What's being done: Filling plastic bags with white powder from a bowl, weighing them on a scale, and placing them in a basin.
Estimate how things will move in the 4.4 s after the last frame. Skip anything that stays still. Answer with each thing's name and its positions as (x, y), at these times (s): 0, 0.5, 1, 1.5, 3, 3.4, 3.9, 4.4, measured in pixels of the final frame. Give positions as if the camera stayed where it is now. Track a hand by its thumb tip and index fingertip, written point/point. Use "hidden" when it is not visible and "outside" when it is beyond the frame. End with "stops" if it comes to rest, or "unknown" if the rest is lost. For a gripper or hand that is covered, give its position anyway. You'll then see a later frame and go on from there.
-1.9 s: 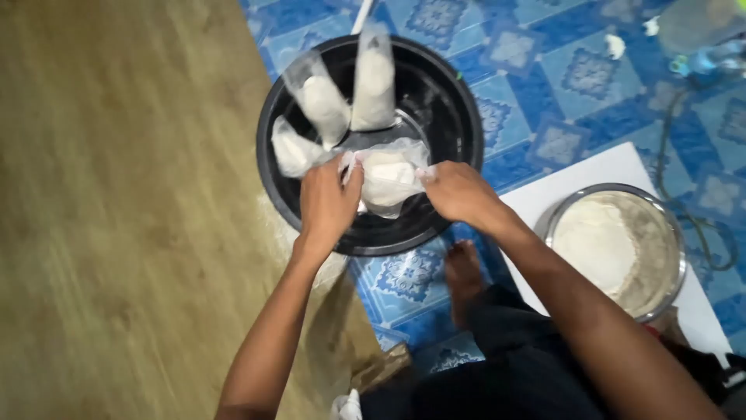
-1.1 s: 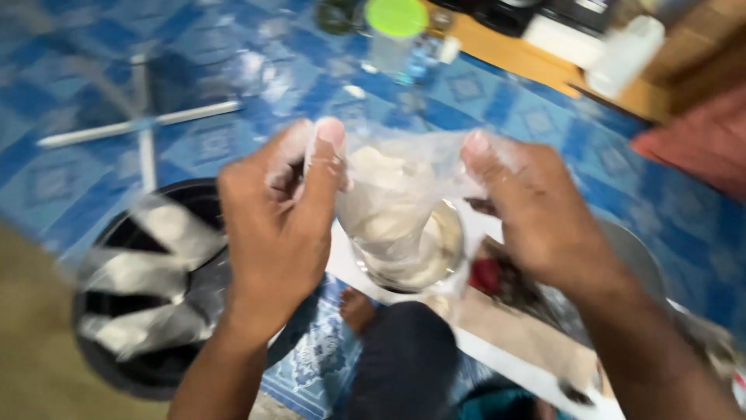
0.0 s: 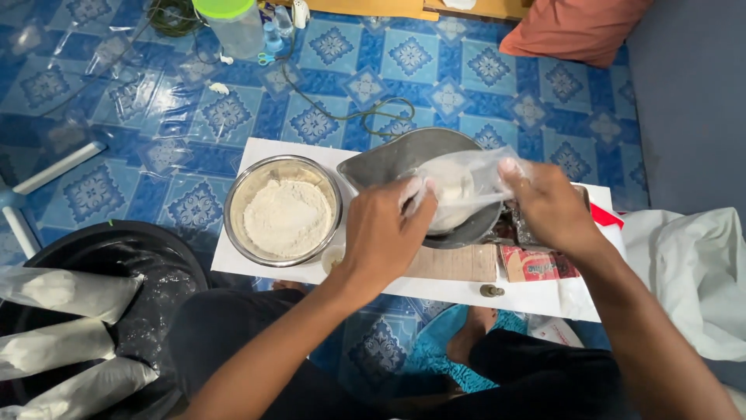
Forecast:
clear plastic bag of white powder: (452, 189) (449, 203) (448, 205) (447, 210) hidden hidden hidden hidden
large black plastic basin: (103, 327) (103, 327) (103, 327) (103, 327) (97, 332) (107, 327) (122, 331) (153, 335)
left hand: (432, 189)/(414, 224) (430, 234)/(407, 266) (439, 230)/(415, 259) (413, 230)/(383, 261) (178, 381)/(173, 379) (189, 371)/(185, 377) (198, 383)/(198, 389) (241, 391)/(228, 392)
right hand: (502, 165)/(503, 204) (502, 190)/(494, 223) (496, 199)/(504, 221) (501, 198)/(536, 199) (190, 335)/(180, 331) (198, 337)/(195, 327) (221, 349)/(214, 339) (247, 358)/(245, 346)

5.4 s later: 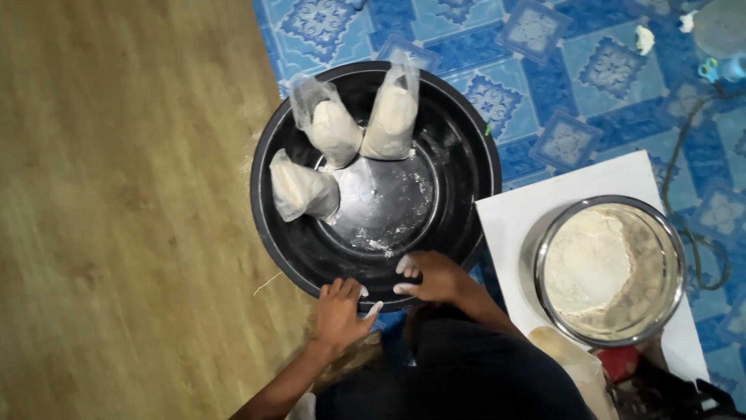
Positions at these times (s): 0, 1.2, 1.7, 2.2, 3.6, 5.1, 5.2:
large black plastic basin: (375, 187) (515, 259) stops
clear plastic scoop cup: (571, 367) (571, 367) (571, 367) (571, 367) outside outside outside
left hand: (379, 305)/(360, 296) outside/(665, 391) (576, 366)/(589, 346) (579, 358)/(581, 351) outside outside outside
right hand: (396, 291)/(400, 274) outside/(659, 409) (564, 415)/(615, 410) (540, 396)/(594, 387) outside outside outside

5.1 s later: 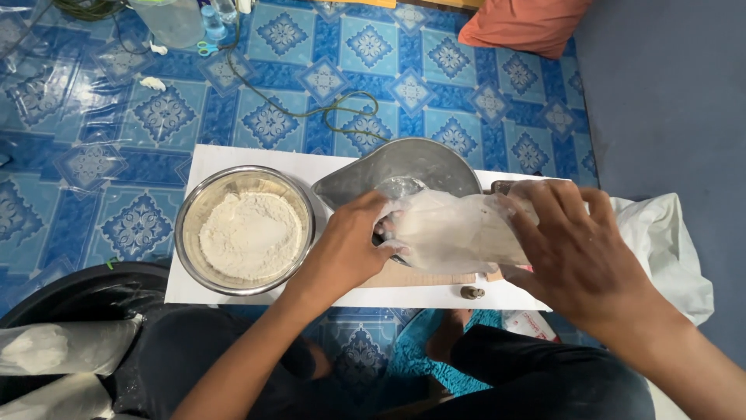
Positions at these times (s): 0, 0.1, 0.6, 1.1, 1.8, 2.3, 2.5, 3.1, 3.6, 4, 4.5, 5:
clear plastic bag of white powder: (437, 231) (436, 231) (437, 231) (435, 230) (433, 225) (435, 229) (444, 236) (457, 258) (449, 236) (440, 235) stops
clear plastic scoop cup: (501, 231) (494, 233) (476, 233) (485, 224) (531, 207) (524, 222) (522, 225) (512, 258) (528, 235) (525, 230) (585, 234) (528, 273)
left hand: (403, 250)/(398, 226) (404, 248)/(405, 216) (401, 232)/(398, 219) (387, 226)/(400, 215) (498, 309)/(475, 270) (476, 290)/(472, 286) (480, 253)/(456, 223) (452, 210)/(455, 191) (459, 207)/(450, 162) (345, 217)/(336, 199) (271, 231)/(265, 223) (190, 222)/(193, 225)
right hand: (503, 269)/(506, 205) (500, 271)/(503, 208) (467, 266)/(482, 210) (484, 268)/(488, 193) (540, 264)/(552, 175) (546, 269)/(543, 194) (539, 275)/(544, 191) (547, 299)/(539, 217) (549, 285)/(558, 198) (544, 283)/(552, 188) (582, 283)/(628, 183) (519, 337)/(551, 202)

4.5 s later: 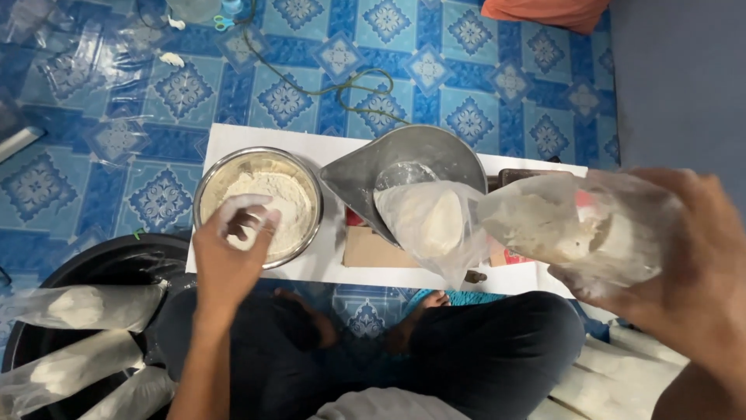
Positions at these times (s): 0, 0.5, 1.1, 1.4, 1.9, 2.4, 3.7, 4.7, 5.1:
clear plastic scoop cup: (577, 228) (499, 271) (299, 275) (275, 242) (282, 207) (282, 174) (551, 239) (503, 219) (501, 218)
left hand: (275, 214)/(269, 205) (202, 202)/(205, 204) (172, 218)/(182, 209) (163, 219)/(172, 212) (170, 222)/(171, 214) (163, 220)/(171, 215) (389, 276)/(372, 200) (423, 267)/(413, 191) (420, 263)/(413, 192)
right hand: (563, 276)/(616, 182) (489, 324)/(524, 204) (315, 328)/(333, 231) (288, 288)/(304, 210) (295, 238)/(283, 187) (264, 197)/(247, 186) (556, 276)/(567, 191) (533, 214)/(483, 192) (537, 240)/(504, 191)

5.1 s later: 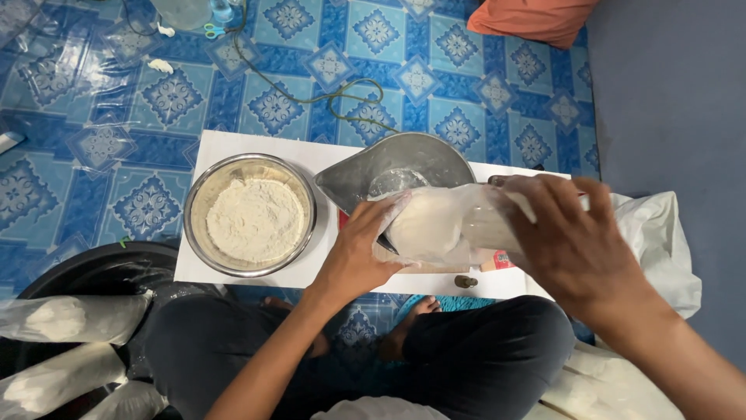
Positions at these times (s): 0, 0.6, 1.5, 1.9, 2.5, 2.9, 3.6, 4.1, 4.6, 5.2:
clear plastic bag of white powder: (427, 225) (429, 224) (436, 221) (440, 221) (448, 225) (439, 224) stops
clear plastic scoop cup: (492, 219) (488, 219) (473, 222) (477, 220) (513, 214) (522, 213) (527, 213) (521, 211) (526, 210) (538, 212)
left hand: (414, 265)/(407, 195) (414, 260)/(407, 198) (396, 241)/(401, 193) (395, 237)/(406, 197) (412, 241)/(414, 198) (490, 297)/(457, 265) (460, 293)/(436, 262) (380, 254)/(427, 249) (395, 259)/(421, 250) (400, 270)/(406, 233)
right hand: (526, 240)/(495, 193) (486, 250)/(481, 189) (459, 255)/(464, 200) (465, 254)/(474, 201) (507, 260)/(525, 180) (521, 256)/(524, 180) (533, 265)/(526, 179) (530, 262)/(524, 174) (534, 261)/(532, 172) (534, 260)/(539, 177)

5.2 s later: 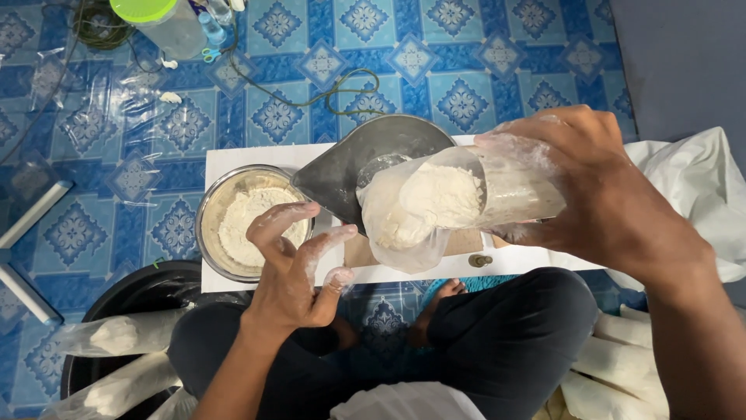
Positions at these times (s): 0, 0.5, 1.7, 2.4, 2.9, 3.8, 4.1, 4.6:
clear plastic scoop cup: (487, 187) (493, 185) (480, 200) (476, 201) (498, 192) (489, 199) (488, 197) (502, 198)
left hand: (342, 267)/(350, 229) (345, 274)/(344, 224) (344, 270)/(340, 218) (345, 269)/(344, 217) (339, 265)/(336, 214) (338, 265)/(336, 213) stops
right hand: (494, 237)/(479, 149) (513, 239)/(497, 147) (511, 243)/(478, 160) (499, 237)/(469, 167) (501, 232)/(505, 149) (514, 235)/(486, 161) (517, 238)/(495, 158) (522, 248)/(507, 156)

